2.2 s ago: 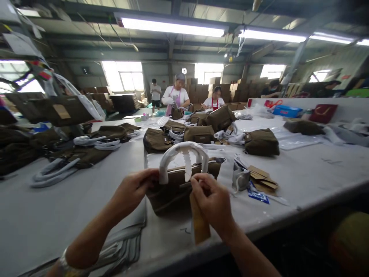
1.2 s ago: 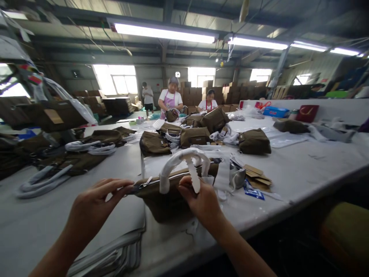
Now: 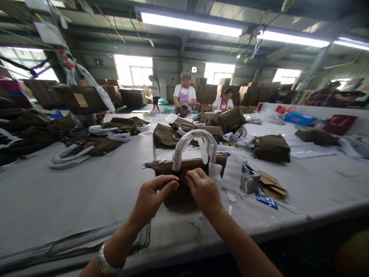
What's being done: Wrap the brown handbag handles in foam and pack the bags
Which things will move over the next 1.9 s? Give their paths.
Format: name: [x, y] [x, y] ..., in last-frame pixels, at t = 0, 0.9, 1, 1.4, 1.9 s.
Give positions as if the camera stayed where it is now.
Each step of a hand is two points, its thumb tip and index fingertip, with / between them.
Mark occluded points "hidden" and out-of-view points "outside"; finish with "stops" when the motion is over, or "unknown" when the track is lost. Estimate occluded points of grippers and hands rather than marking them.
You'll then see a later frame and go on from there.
left hand: [177, 183]/[177, 180] [181, 184]/[186, 179] [181, 185]/[185, 181] [181, 187]/[185, 186] [180, 187]/[183, 188]
right hand: [186, 177]/[185, 176] [186, 183]/[186, 181] [186, 183]/[186, 181] [185, 185]/[185, 183] [186, 186]/[185, 184]

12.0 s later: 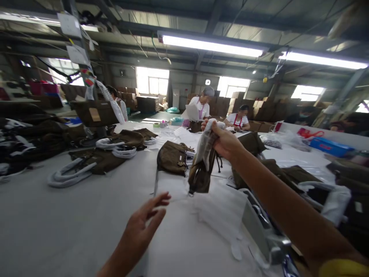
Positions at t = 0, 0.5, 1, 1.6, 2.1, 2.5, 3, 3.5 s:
brown handbag with white-wrapped handles: [202, 168] outside outside [188, 274] [183, 268] [189, 268] [182, 269] outside
left hand: [167, 208]/[169, 195] outside/[189, 262] [162, 274]/[172, 243] [166, 238]/[171, 224] [166, 239]/[139, 271] [185, 266]/[185, 266] outside [96, 212]/[107, 201]
right hand: [210, 119]/[207, 122] [197, 187]/[181, 188] outside/[253, 248] outside outside outside outside outside

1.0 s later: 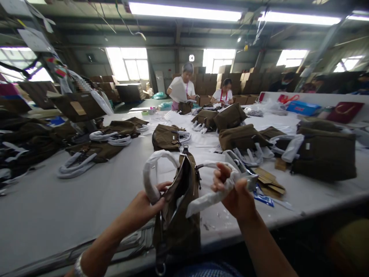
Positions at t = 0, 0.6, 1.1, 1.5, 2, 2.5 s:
brown handbag with white-wrapped handles: [180, 212] [187, 203] [183, 200] [188, 201] [183, 202] [174, 206]
left hand: [168, 199]/[173, 185] [167, 180]/[170, 174] [167, 180]/[153, 200] [184, 196]/[184, 197] [187, 216]/[202, 199] [112, 175]/[118, 167]
right hand: [242, 178]/[218, 165] [199, 205]/[193, 204] [190, 216]/[187, 217] [193, 218]/[188, 217] [193, 214]/[186, 213] [201, 202]/[191, 205]

